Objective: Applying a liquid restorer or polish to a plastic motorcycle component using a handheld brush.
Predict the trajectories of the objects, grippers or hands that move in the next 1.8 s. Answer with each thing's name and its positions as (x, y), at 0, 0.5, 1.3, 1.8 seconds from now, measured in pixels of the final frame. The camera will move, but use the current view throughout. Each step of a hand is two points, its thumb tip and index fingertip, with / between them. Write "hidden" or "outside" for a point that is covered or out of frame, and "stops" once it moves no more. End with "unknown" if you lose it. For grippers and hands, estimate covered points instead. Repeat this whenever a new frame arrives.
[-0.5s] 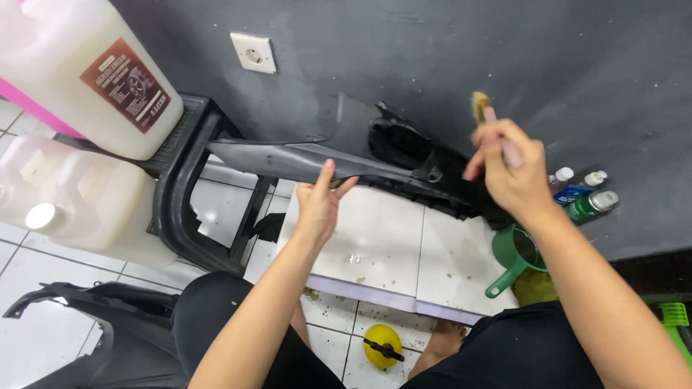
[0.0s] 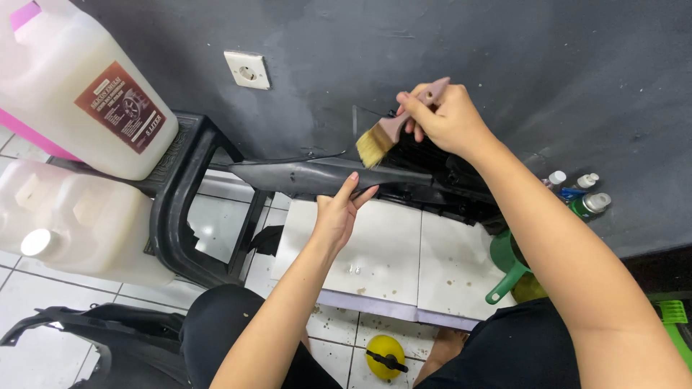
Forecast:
pink-handled paintbrush: (396, 124) (374, 116) (415, 130) (402, 107)
left hand: (356, 178)/(353, 171) (357, 175)/(338, 198) (349, 171)/(358, 174) (352, 172)/(359, 180)
right hand: (400, 93)/(402, 117) (368, 100)/(377, 117) (419, 96)/(421, 132) (405, 88)/(405, 103)

